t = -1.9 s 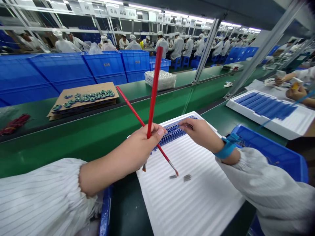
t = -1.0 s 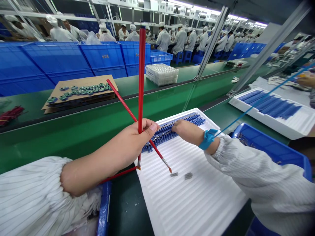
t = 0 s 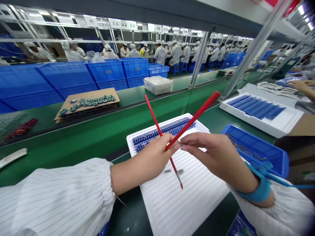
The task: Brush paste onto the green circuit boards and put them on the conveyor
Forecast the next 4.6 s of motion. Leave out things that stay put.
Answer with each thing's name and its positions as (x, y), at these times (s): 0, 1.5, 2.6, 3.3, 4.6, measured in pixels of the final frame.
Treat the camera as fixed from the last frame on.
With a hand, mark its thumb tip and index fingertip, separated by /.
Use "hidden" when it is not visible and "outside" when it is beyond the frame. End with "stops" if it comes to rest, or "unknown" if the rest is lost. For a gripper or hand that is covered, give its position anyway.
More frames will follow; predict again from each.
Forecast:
pair of red paintbrushes: (167, 146) (132, 126) (139, 130) (146, 154) (152, 165)
small metal spring cluster: (179, 142) (153, 129) (155, 132) hidden (165, 162)
left hand: (181, 141)/(178, 149) (152, 126)/(153, 137) (157, 130)/(159, 141) (158, 153)/(160, 161) (165, 165)/(167, 174)
right hand: (183, 146)/(180, 146) (173, 130)/(172, 133) (172, 131)/(171, 134) (159, 146)/(158, 146) (173, 163)/(166, 163)

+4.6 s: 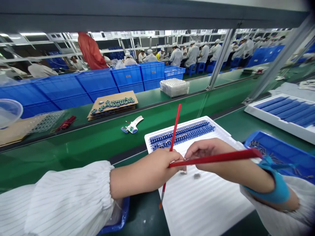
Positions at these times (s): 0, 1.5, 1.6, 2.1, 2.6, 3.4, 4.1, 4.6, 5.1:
pair of red paintbrushes: (171, 163) (157, 137) (152, 134) (145, 130) (147, 132) (169, 141) (141, 128) (146, 133) (163, 144)
small metal spring cluster: (184, 161) (176, 139) (175, 136) (167, 134) (167, 134) (182, 142) hidden hidden hidden
left hand: (184, 164)/(185, 174) (178, 137)/(178, 149) (175, 134)/(174, 146) (165, 132)/(166, 142) (166, 132)/(168, 143) (185, 139)/(183, 153) (160, 125)/(163, 135) (163, 130)/(166, 140) (180, 147)/(181, 155)
right hand: (192, 163)/(185, 163) (202, 130)/(197, 131) (198, 131)/(194, 133) (192, 133)/(191, 135) (191, 132)/(191, 137) (183, 142)/(180, 144) (192, 131)/(190, 134) (193, 137)/(192, 134) (187, 173)/(185, 174)

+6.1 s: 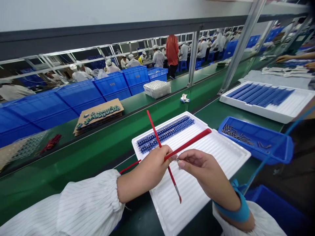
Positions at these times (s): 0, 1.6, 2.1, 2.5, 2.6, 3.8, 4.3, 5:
pair of red paintbrushes: (166, 156) (136, 137) (135, 138) (135, 138) (136, 137) (155, 142) (155, 141) (154, 143)
small metal spring cluster: (177, 159) (151, 143) (150, 143) (150, 143) (150, 143) (166, 144) (168, 143) (169, 147)
left hand: (175, 153)/(169, 162) (150, 136)/(149, 147) (149, 136)/(146, 148) (150, 135)/(146, 148) (151, 135)/(146, 148) (166, 139)/(162, 149) (167, 144)/(169, 150) (171, 148)/(170, 154)
right hand: (178, 163)/(178, 160) (178, 126)/(177, 128) (177, 127)/(176, 130) (176, 128)/(175, 130) (176, 128)/(175, 130) (170, 143)/(168, 145) (171, 143)/(170, 144) (170, 144)/(172, 145)

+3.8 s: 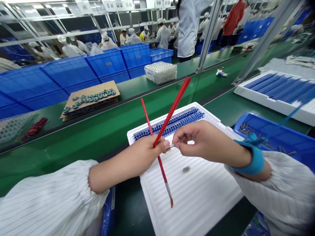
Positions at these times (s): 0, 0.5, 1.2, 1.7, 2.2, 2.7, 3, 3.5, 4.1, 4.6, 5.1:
pair of red paintbrushes: (156, 143) (156, 142) (154, 147) (158, 149) (158, 146) (160, 149) (160, 150) (148, 143) (113, 126) stops
small metal spring cluster: (171, 146) (175, 147) (177, 155) (179, 153) (180, 156) (175, 156) (178, 155) (166, 149) (138, 129) stops
left hand: (172, 141)/(165, 153) (174, 148)/(175, 155) (181, 158)/(179, 165) (177, 154)/(169, 167) (180, 155)/(179, 166) (175, 155)/(173, 167) (179, 160)/(178, 170) (168, 151)/(167, 159) (141, 132)/(145, 139) (137, 132)/(144, 140) (138, 132)/(143, 138)
right hand: (178, 146)/(174, 148) (180, 148)/(178, 149) (181, 153)/(183, 153) (181, 155)/(178, 162) (178, 147)/(178, 149) (183, 155)/(177, 162) (179, 146)/(182, 146) (187, 137)/(181, 133) (188, 115)/(183, 116) (186, 116)/(183, 115) (184, 118)/(182, 120)

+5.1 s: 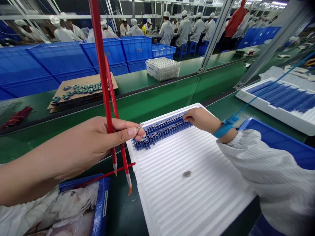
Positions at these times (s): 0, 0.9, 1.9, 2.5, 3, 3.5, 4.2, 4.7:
pair of red paintbrushes: (110, 125) (113, 126) (134, 123) (127, 120) (131, 123) (140, 132) (203, 174) (203, 173)
small metal spring cluster: (187, 174) (187, 174) (187, 174) (187, 174) (187, 174) hidden hidden (209, 169)
left hand: (142, 132)/(146, 139) (144, 131)/(149, 137) (158, 123)/(162, 135) (149, 124)/(156, 131) (153, 126)/(158, 133) (163, 133)/(166, 140) (228, 182)/(219, 195) (232, 183)/(232, 191)
right hand: (186, 119)/(184, 120) (187, 119)/(183, 122) (193, 116)/(188, 118) (188, 119)/(186, 121) (188, 119)/(185, 122) (191, 181)/(188, 177) (222, 190)/(224, 188) (239, 186)/(230, 178)

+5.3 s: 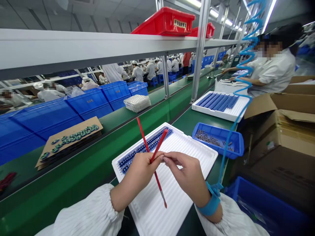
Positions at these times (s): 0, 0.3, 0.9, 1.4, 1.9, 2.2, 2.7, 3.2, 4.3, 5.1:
pair of red paintbrushes: (152, 159) (152, 158) (151, 159) (155, 161) (157, 163) (156, 162) (152, 160) (154, 160) (115, 156) (116, 158)
small metal spring cluster: (163, 158) (164, 159) (163, 161) (167, 165) (166, 162) (165, 161) (163, 159) (162, 162) (128, 161) (128, 161)
left hand: (164, 157)/(167, 166) (164, 157)/(170, 164) (166, 159)/(169, 164) (169, 166)/(171, 170) (167, 163)/(168, 171) (165, 162)/(168, 169) (162, 160)/(166, 164) (162, 159)/(164, 168) (131, 152)/(134, 155) (132, 153)/(135, 157)
right hand: (168, 159)/(163, 158) (167, 159)/(163, 160) (163, 158)/(161, 161) (164, 161)/(163, 163) (168, 161)/(163, 163) (167, 161)/(164, 163) (168, 158)/(164, 158) (165, 160)/(162, 161) (163, 136)/(162, 138) (160, 138)/(162, 138)

